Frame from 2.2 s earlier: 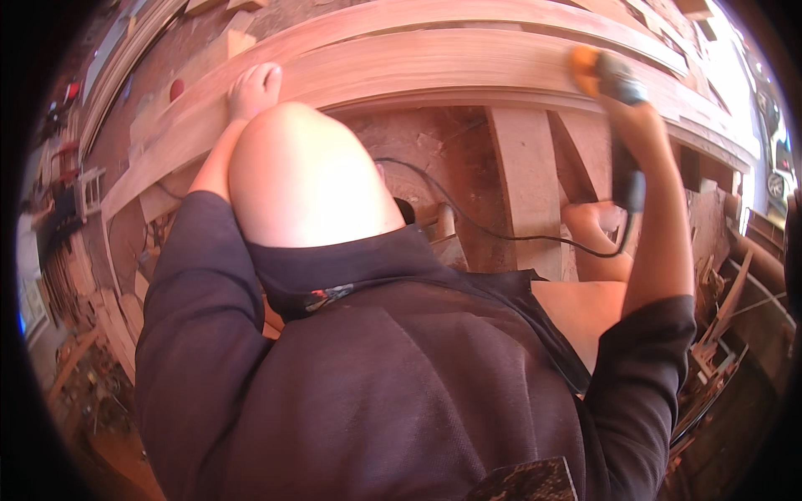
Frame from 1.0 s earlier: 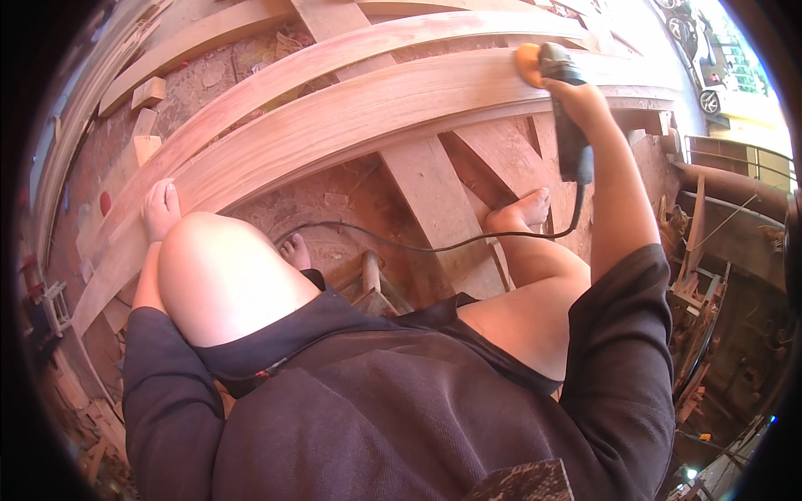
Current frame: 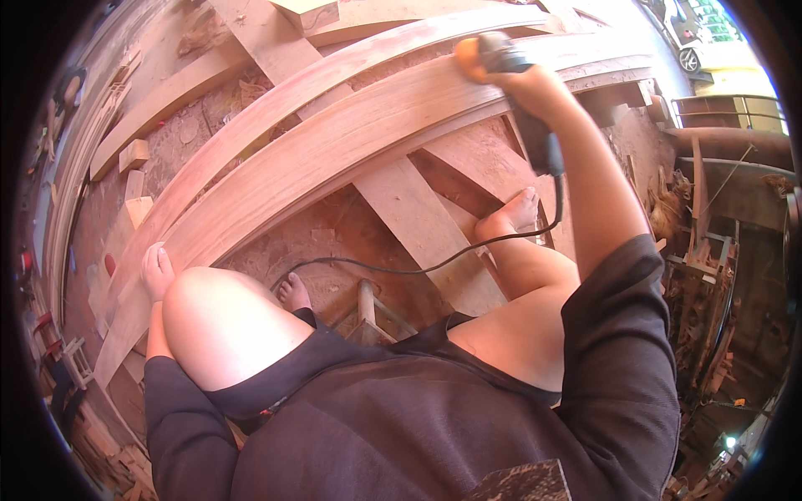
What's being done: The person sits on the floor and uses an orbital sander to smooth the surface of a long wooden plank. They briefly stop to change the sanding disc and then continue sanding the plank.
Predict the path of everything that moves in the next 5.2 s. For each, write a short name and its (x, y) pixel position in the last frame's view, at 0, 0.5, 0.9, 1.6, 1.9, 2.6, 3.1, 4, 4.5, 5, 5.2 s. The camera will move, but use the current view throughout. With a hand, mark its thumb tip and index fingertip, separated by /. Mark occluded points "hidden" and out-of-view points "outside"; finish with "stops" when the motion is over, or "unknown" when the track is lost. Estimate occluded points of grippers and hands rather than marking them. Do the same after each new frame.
corded sander with orange disc: (520, 94) (422, 127) (331, 158) (276, 177) (318, 160) (271, 183) (329, 156) (315, 213) (426, 169) (312, 202) (434, 165)
left hand: (158, 251)/(160, 244) (159, 248)/(160, 242) (161, 247)/(162, 242) (167, 240)/(168, 237) (165, 242)/(167, 240) (151, 251)/(147, 245) (154, 260)/(143, 257) unknown
right hand: (487, 80)/(507, 84) (391, 126)/(428, 120) (315, 168)/(352, 149) (265, 199)/(299, 175) (291, 178)/(330, 156) (248, 201)/(283, 180) (296, 174)/(334, 150) (301, 237)/(336, 200) (381, 158)/(424, 153) (305, 231)/(332, 201) (400, 177)/(437, 161)

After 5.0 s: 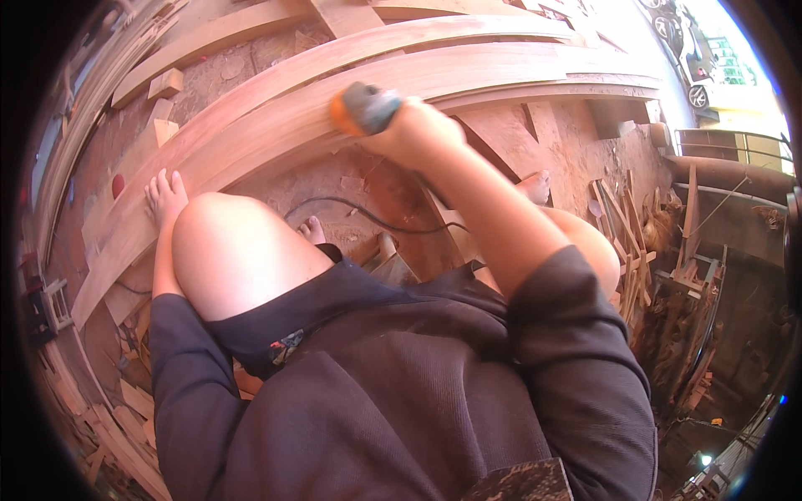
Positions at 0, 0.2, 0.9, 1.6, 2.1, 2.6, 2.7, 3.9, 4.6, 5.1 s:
corded sander with orange disc: (382, 120) (488, 115) (553, 113) (559, 112) (563, 119) (543, 119) (531, 127) (455, 116) (497, 127) (456, 101)
long tapered wooden plank: (301, 119) (301, 119) (301, 119) (243, 145) (217, 166) (250, 134) stops
left hand: (173, 177)/(158, 173) (169, 180)/(154, 176) (258, 156)/(254, 125) (212, 164)/(190, 154) (242, 129)/(237, 133) (226, 131)/(225, 129) (225, 133)/(225, 131) (222, 130)/(220, 128) (224, 130)/(223, 127) (222, 136)/(227, 127)
right hand: (372, 141)/(397, 126) (461, 116)/(487, 115) (563, 80)/(553, 89) (600, 91)/(573, 83) (584, 91)/(563, 95) (528, 98)/(534, 100) (512, 104)/(520, 106) (442, 117)/(469, 117) (475, 109)/(497, 116) (438, 105)/(464, 104)

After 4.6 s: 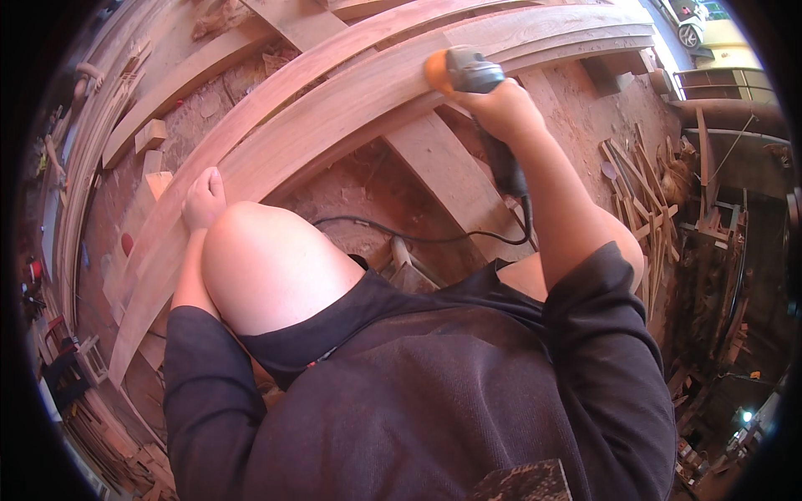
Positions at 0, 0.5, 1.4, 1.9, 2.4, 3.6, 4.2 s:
corded sander with orange disc: (486, 113) (435, 95) (434, 78) (394, 85) (465, 79) (416, 84) (502, 111)
right hand: (457, 99)/(484, 100) (416, 104)/(446, 95) (403, 85)/(439, 81) (367, 94)/(403, 86) (431, 70)/(461, 73) (378, 87)/(419, 88) (469, 94)/(494, 99)

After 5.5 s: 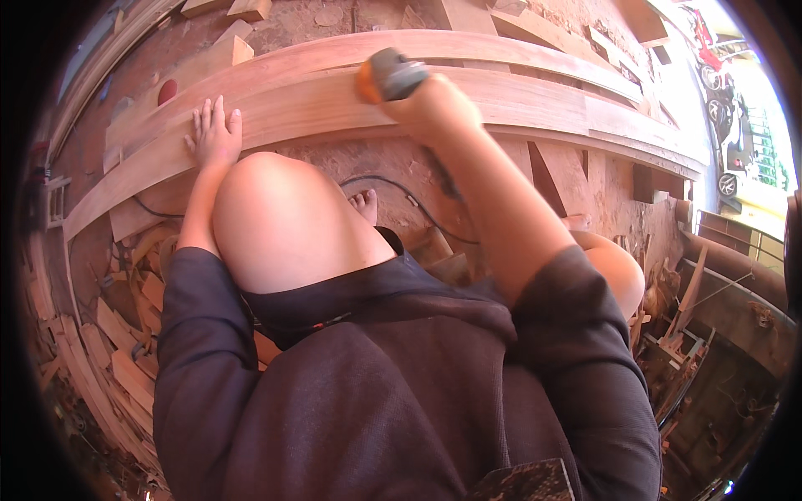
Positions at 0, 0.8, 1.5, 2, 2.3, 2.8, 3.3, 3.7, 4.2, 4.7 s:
corded sander with orange disc: (410, 100) (585, 142) (701, 270) (672, 254) (673, 241) (675, 255) (671, 251) stops
long tapered wooden plank: (288, 113) (288, 113) (380, 63) (364, 93) (397, 89) (425, 24) (443, 41) (363, 36) stops
long tapered wooden plank: hidden hidden (505, 94) (505, 94) (505, 94) (505, 94) (505, 94) (505, 94) (493, 83) (505, 87)
left hand: (235, 113)/(216, 97) (238, 167)/(236, 108) (480, 105)/(500, 51) (349, 146)/(364, 72) (295, 153)/(314, 84) (374, 43)/outside (442, 67)/(430, 51) (439, 121)/(445, 77) (437, 71)/(415, 67) (433, 78)/(402, 80)
right hand: (390, 105)/(420, 106) (556, 108)/(561, 116) (604, 182)/(563, 168) (701, 237)/(684, 212) (704, 254)/(693, 221) (702, 272)/(688, 234) (699, 266)/(685, 236) stops

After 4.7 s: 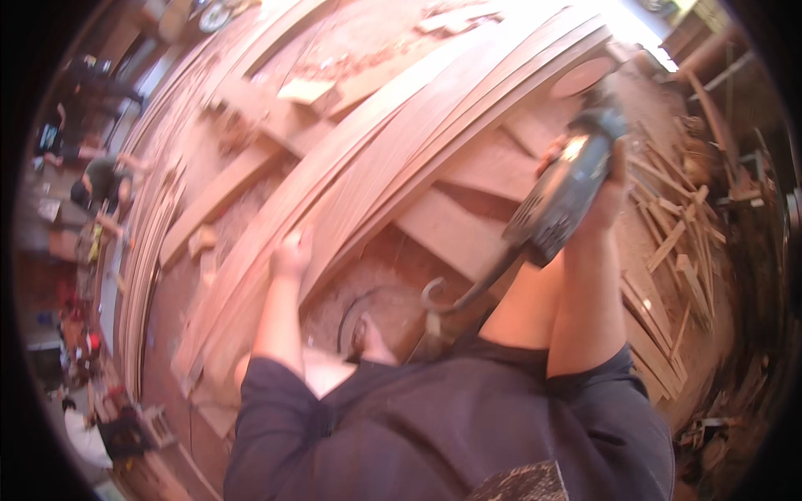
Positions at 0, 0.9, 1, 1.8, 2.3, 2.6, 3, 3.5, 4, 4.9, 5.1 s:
corded sander with orange disc: (568, 175) (585, 177) (581, 177) (435, 175) (328, 261) (439, 181) (411, 205) (384, 226) (408, 203) (430, 181) (350, 231)
long tapered wooden plank: (351, 188) (313, 225) (307, 228) (260, 292) stops
left hand: (309, 229)/(301, 243) (319, 253)/(300, 228) (320, 252)/(305, 230) (225, 339)/(215, 337) (226, 335)/(215, 334) unknown
right hand: (625, 144)/(570, 134) (630, 140)/(578, 127) (626, 140)/(576, 126) (405, 173)/(429, 165) (324, 280)/(345, 248) (409, 186)/(433, 172) (380, 211)/(414, 193) (367, 242)/(393, 213) (373, 205)/(410, 192) (396, 182)/(429, 171) (324, 246)/(359, 222)

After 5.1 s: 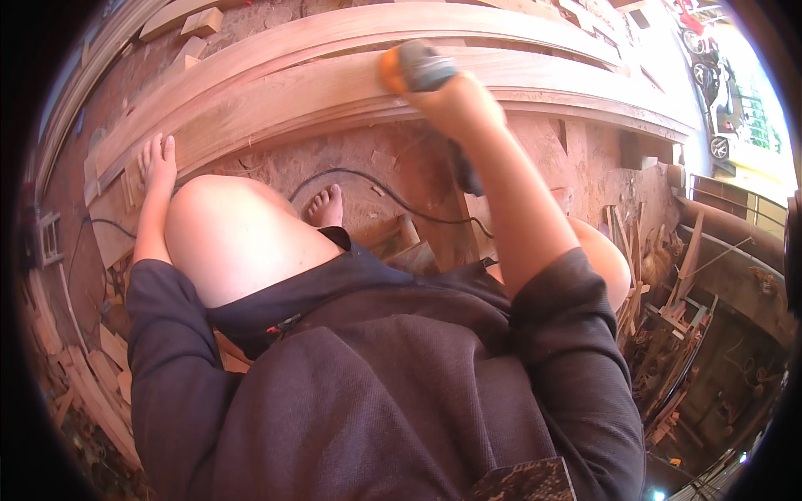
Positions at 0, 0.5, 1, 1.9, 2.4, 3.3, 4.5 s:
corded sander with orange disc: (436, 98) (516, 95) (447, 94) (527, 104) (389, 98) (673, 181) (680, 218)
long tapered wooden plank: (338, 78) (338, 78) (338, 78) (338, 78) (229, 116) (368, 52) (433, 15)
left hand: (169, 139)/(157, 135) (167, 144)/(154, 136) (173, 139)/(157, 135) (173, 136)/(159, 132) (155, 166)/(142, 176) (232, 69)/(221, 51) (452, 97)/(452, 60)
right hand: (402, 92)/(443, 96) (488, 75)/(510, 87) (412, 75)/(444, 85) (507, 75)/(518, 75) (374, 88)/(380, 70) (732, 178)/(695, 145) (717, 238)/(697, 205)

